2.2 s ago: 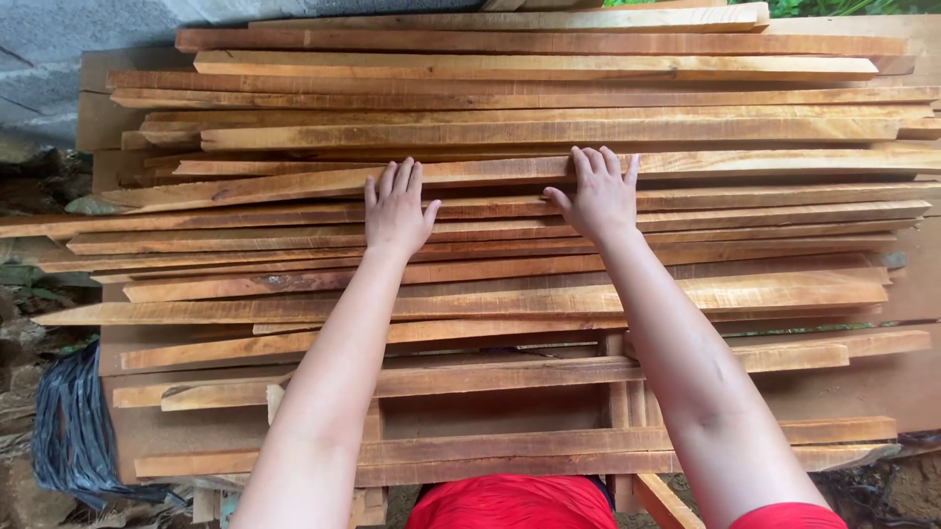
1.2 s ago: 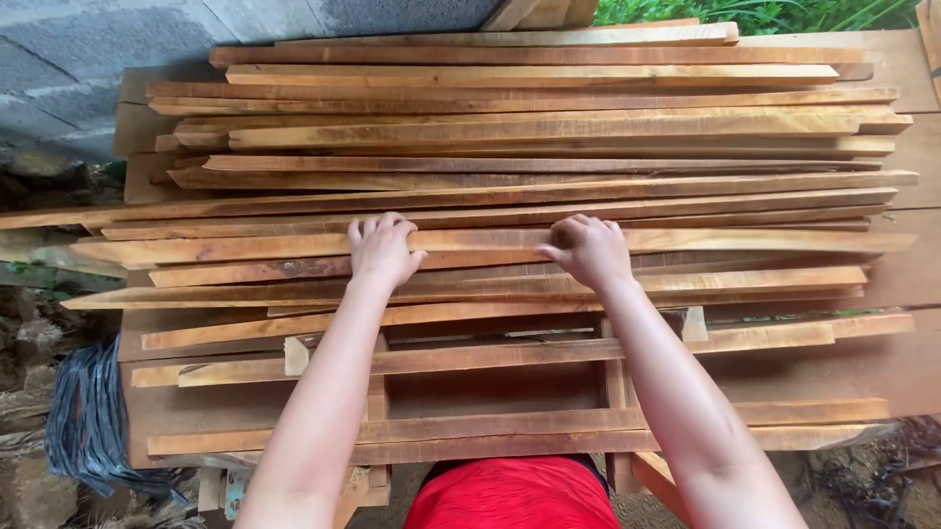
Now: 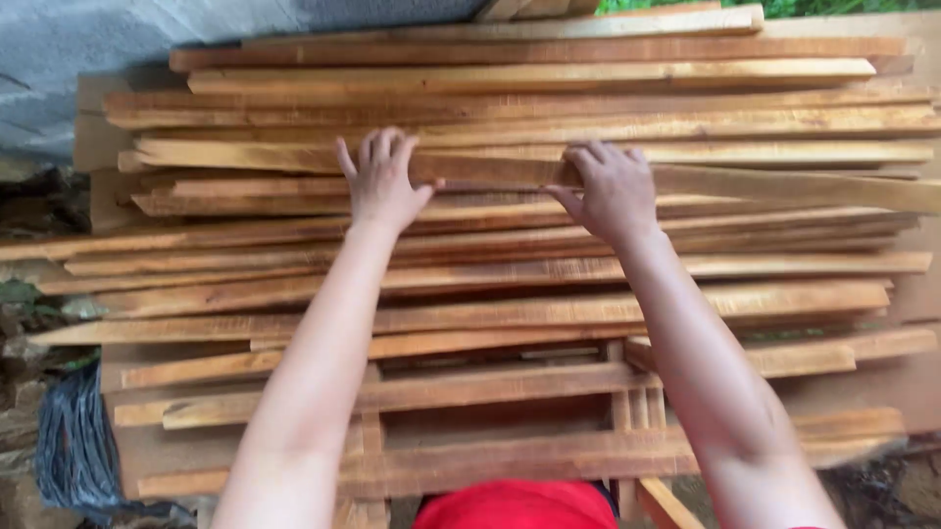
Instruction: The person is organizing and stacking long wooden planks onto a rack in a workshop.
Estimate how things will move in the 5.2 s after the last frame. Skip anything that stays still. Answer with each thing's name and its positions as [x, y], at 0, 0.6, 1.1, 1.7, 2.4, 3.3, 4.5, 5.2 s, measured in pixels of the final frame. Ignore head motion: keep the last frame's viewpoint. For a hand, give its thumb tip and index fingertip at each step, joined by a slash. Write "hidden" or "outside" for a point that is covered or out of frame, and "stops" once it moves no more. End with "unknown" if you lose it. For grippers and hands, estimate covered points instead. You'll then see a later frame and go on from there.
pale yellow straight plank: [632, 178] [521, 480] [517, 444] [522, 446] [521, 442] [534, 478] [504, 489] [506, 496]
pointed plank with bark ends: [537, 467] [537, 467] [537, 467] [537, 467] [525, 480] [517, 442] [525, 439] [528, 442]
reddish-brown flat plank: [522, 448] [522, 448] [522, 448] [522, 448] [523, 457] [509, 412] [523, 441] [523, 441]
left hand: [437, 188]/[406, 138] [445, 488]/[430, 456] [449, 454]/[425, 420] [469, 492]/[438, 436] [471, 492]/[462, 457] [471, 455]/[463, 447] [467, 490]/[452, 470] [448, 454]/[444, 432]
right hand: [545, 190]/[573, 156] [549, 486]/[555, 453] [527, 447]/[537, 419] [503, 472]/[535, 431] [506, 473]/[533, 421] [507, 483]/[535, 448] [513, 498]/[534, 470] [532, 462]/[538, 436]

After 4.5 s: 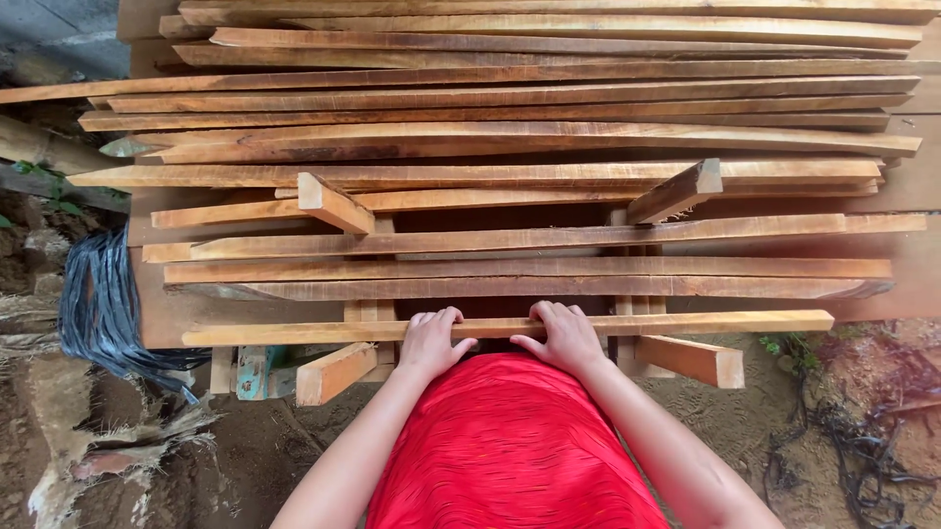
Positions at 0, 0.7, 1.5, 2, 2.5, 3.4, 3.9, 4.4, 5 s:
pointed plank with bark ends: [529, 287] [532, 291] [528, 307] [528, 309] [532, 308] [488, 250] [496, 247] [516, 252] [521, 250]
reddish-brown flat plank: [526, 267] [526, 267] [526, 267] [526, 267] [526, 267] [524, 270] [520, 308] stops
left hand: [470, 340]/[458, 322] [455, 303]/[453, 282] [461, 329]/[448, 298] [471, 338]/[447, 287] [472, 338]/[452, 295] [505, 290]/[500, 269] [498, 321]/[494, 300] [504, 335]/[493, 299] [505, 342]/[492, 293]
right hand: [514, 340]/[536, 316] [534, 307]/[542, 282] [523, 309]/[536, 292] [510, 316]/[530, 302] [508, 314]/[528, 297] [501, 268]/[528, 244] [504, 268]/[530, 238] [503, 269]/[526, 240] [523, 267]/[523, 236]

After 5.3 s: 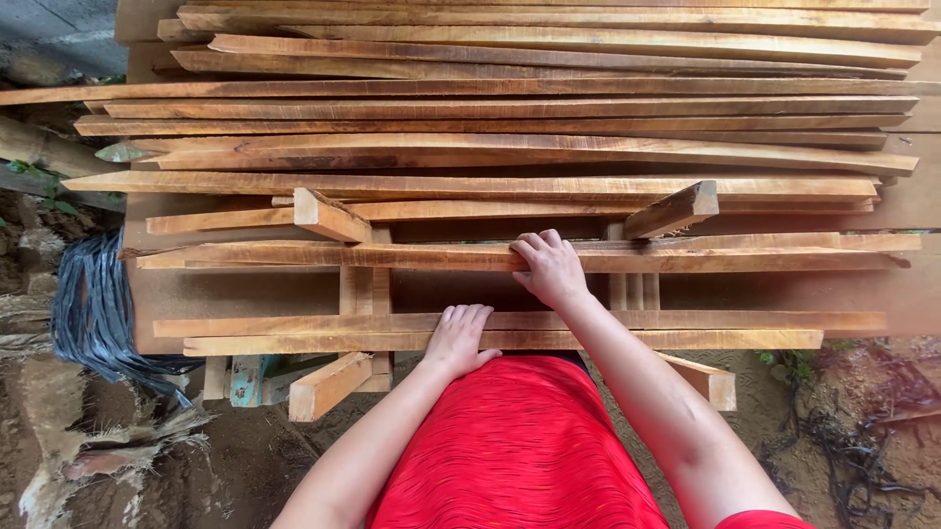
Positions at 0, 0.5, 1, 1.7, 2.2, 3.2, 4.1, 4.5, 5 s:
pointed plank with bark ends: [515, 260] [486, 286] [505, 290] [518, 291] [513, 299] stops
shorter plank with chamfered end: [512, 245] [512, 245] [512, 245] [512, 245] [512, 245] [517, 279] stops
long light orange plank: [529, 247] [529, 247] [529, 247] [529, 247] [529, 247] [529, 247] [529, 247] [534, 251] [527, 334]
left hand: [501, 355]/[488, 304] [495, 352]/[491, 321] [493, 355]/[492, 334] [491, 354]/[489, 307] [487, 348]/[463, 285] [491, 357]/[465, 300] [484, 354]/[465, 291] [482, 357]/[465, 294] [488, 338]/[471, 299]
right hand: [516, 275]/[515, 245] [512, 301]/[510, 273] [495, 303]/[513, 279] [498, 298]/[517, 283] [498, 302]/[515, 288] [509, 292]/[514, 267] [510, 284]/[522, 274] [514, 263]/[523, 240] [514, 345]/[520, 318]

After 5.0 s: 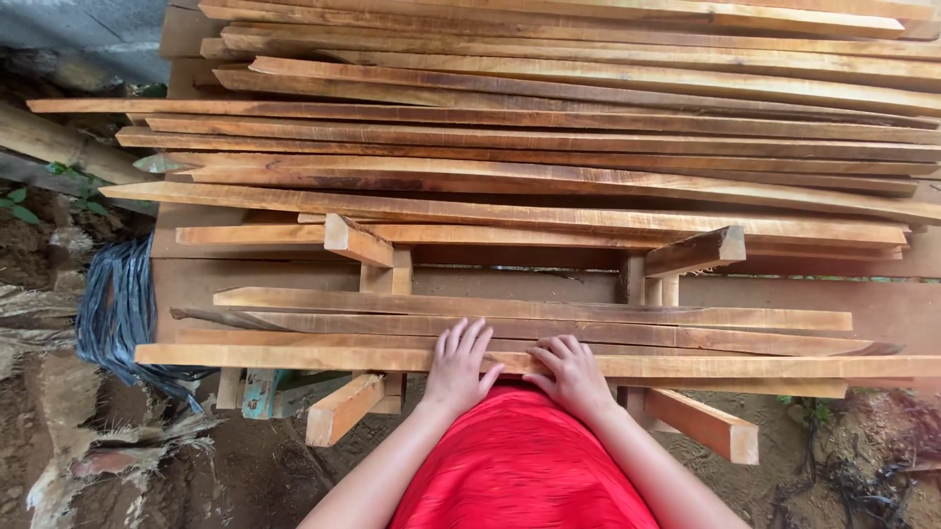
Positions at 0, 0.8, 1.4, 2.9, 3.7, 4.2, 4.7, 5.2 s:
long light orange plank: [541, 364] [547, 361] [548, 365] [548, 285] [526, 276] stops
left hand: [500, 365]/[486, 325] [491, 378]/[488, 340] [492, 379]/[489, 342] [484, 301]/[481, 274] [511, 386]/[488, 314] [506, 388]/[487, 316] [501, 383]/[489, 313] [493, 383]/[488, 313]
right hand: [527, 373]/[534, 346] [519, 315]/[536, 299] [515, 313]/[534, 296] [535, 304]/[540, 277] [516, 323]/[547, 309] [518, 318]/[542, 291] [525, 322]/[538, 295] [513, 351]/[541, 299]

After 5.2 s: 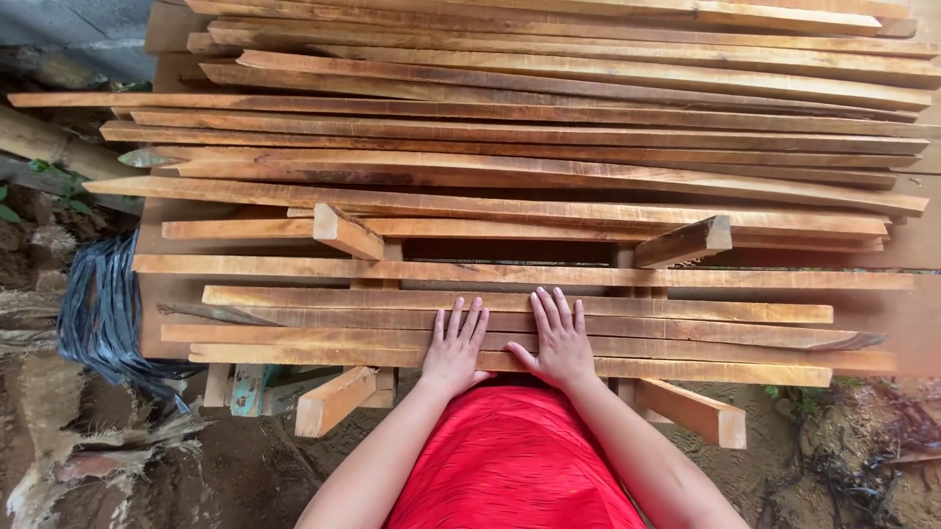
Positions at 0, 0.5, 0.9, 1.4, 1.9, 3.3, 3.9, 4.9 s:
long light orange plank: [522, 273] [522, 273] [522, 273] [527, 262] [550, 289] [537, 368] stops
left hand: [490, 378]/[484, 308] [499, 371]/[486, 313] [502, 341]/[486, 310] [492, 279]/[471, 257] [484, 301]/[478, 275] [482, 377]/[474, 346] [479, 374]/[476, 350] [489, 374]/[488, 352]
right hand: [510, 346]/[537, 293] [508, 306]/[542, 284] [514, 304]/[536, 288] [522, 271]/[545, 260] [534, 297]/[550, 277] [545, 383]/[558, 352] [527, 376]/[535, 353] [521, 372]/[539, 351]

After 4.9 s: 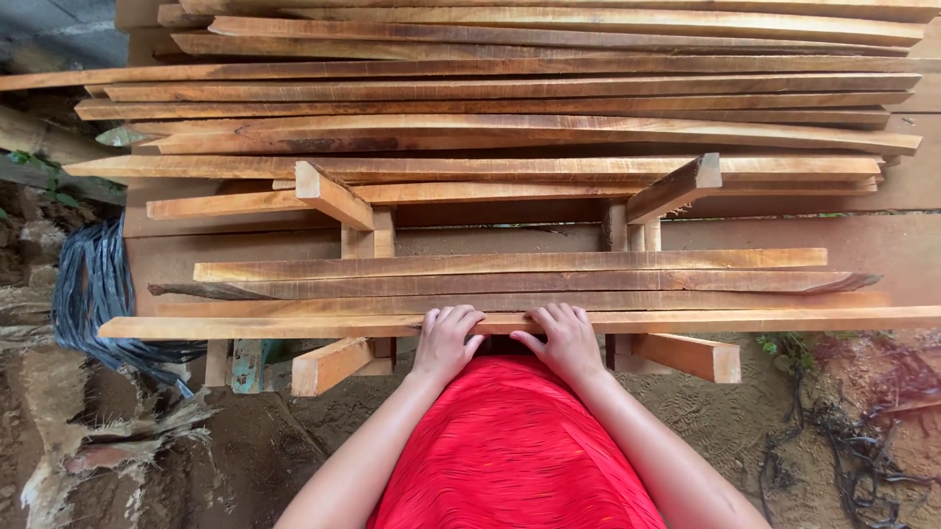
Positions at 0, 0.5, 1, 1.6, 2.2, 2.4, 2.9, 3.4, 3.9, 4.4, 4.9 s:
extra-long narrow brown plank: [463, 66] [463, 66] [463, 66] [463, 66] [481, 91] [499, 70] [506, 224] [495, 297] [516, 311] [506, 310] [506, 308]
left hand: [483, 338]/[481, 316] [484, 341]/[483, 313] [495, 337]/[484, 311] [467, 127]/[457, 123] [442, 110]/[433, 79] [457, 110]/[448, 74] [508, 255]/[495, 205] [474, 311]/[462, 286] [480, 331]/[466, 298] stops
right hand: [515, 333]/[532, 312] [498, 287]/[522, 248] [485, 269]/[532, 268] [536, 115]/[548, 103] [544, 114]/[561, 90] [590, 98]/[614, 62] [593, 257]/[609, 209] [552, 311]/[555, 284] [540, 318]/[552, 298] [528, 324]/[552, 295] [529, 314]/[540, 296]

